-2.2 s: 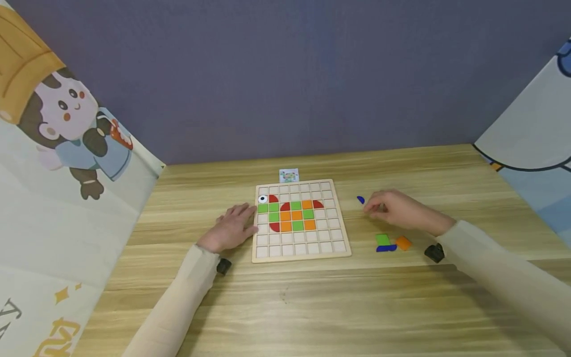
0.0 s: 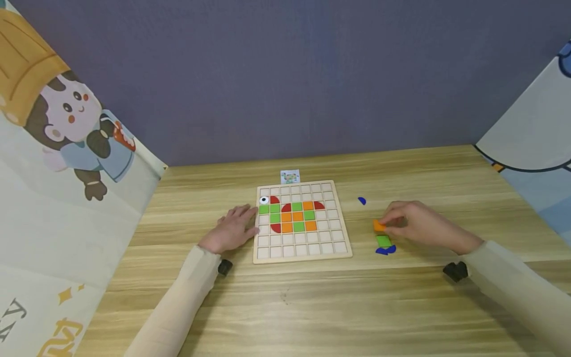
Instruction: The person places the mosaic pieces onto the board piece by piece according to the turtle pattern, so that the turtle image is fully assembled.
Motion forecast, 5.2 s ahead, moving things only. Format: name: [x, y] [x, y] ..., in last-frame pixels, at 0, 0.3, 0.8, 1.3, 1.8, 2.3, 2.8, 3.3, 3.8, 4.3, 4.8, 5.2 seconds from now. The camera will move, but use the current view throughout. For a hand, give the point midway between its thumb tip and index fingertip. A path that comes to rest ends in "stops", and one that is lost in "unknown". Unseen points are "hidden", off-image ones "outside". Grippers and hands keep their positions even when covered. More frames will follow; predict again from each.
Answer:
orange square tile: [380, 226] [361, 219] [331, 214] [322, 213] stops
green square tile: [384, 242] [384, 242] [384, 242] [384, 242] [384, 242] [384, 242] [384, 242] [383, 240] [381, 236] [367, 228] [328, 224] [322, 224]
right hand: [386, 233] [367, 224] [336, 218] [327, 218] [326, 219] [341, 215] [364, 229] [379, 245] [384, 240] [372, 233] [334, 228] [326, 229]

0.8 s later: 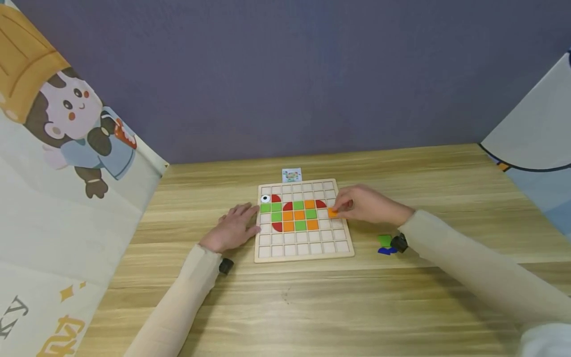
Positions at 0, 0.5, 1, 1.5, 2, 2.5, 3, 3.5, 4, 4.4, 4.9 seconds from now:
green square tile: [385, 241] [385, 241] [385, 241] [385, 241] [385, 241] [385, 240] [384, 235] [370, 228] [330, 223] [324, 223] [324, 223]
right hand: [338, 218] [328, 217] [327, 218] [343, 214] [366, 229] [382, 245] [386, 240] [375, 233] [336, 228] [328, 229] [330, 230]

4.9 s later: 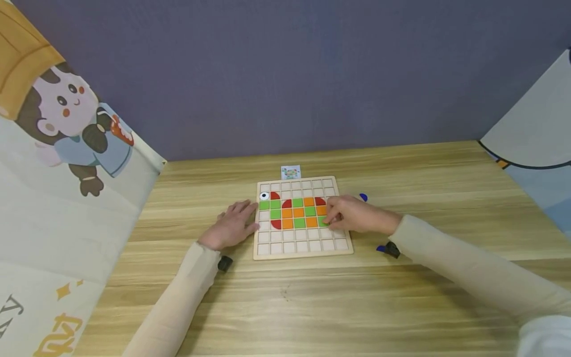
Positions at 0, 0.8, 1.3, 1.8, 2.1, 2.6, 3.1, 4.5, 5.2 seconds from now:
blue semicircle tile: [363, 196] [363, 196] [362, 196] [344, 204] [332, 207] stops
blue semicircle tile: [381, 249] [381, 249] [381, 249] [381, 249] [381, 249] [381, 249] [381, 249] [369, 240] [307, 237]
right hand: [329, 228] [356, 195] [362, 201] [346, 207] [334, 211] [337, 208] [361, 218] [374, 247] [310, 240]

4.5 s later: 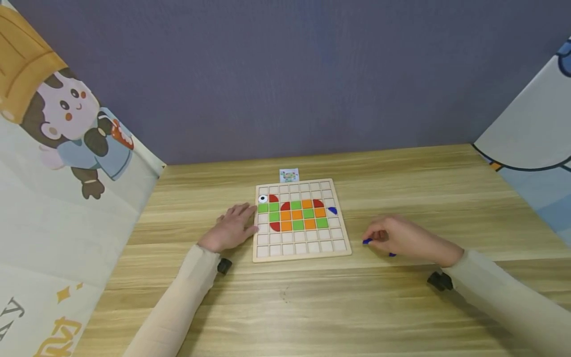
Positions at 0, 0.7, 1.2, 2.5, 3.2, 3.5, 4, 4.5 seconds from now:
blue semicircle tile: [367, 241] [305, 238] [285, 239] stops
right hand: [371, 247] [309, 241] [288, 243] [300, 238] [352, 241] [365, 246] [390, 256] [391, 250]

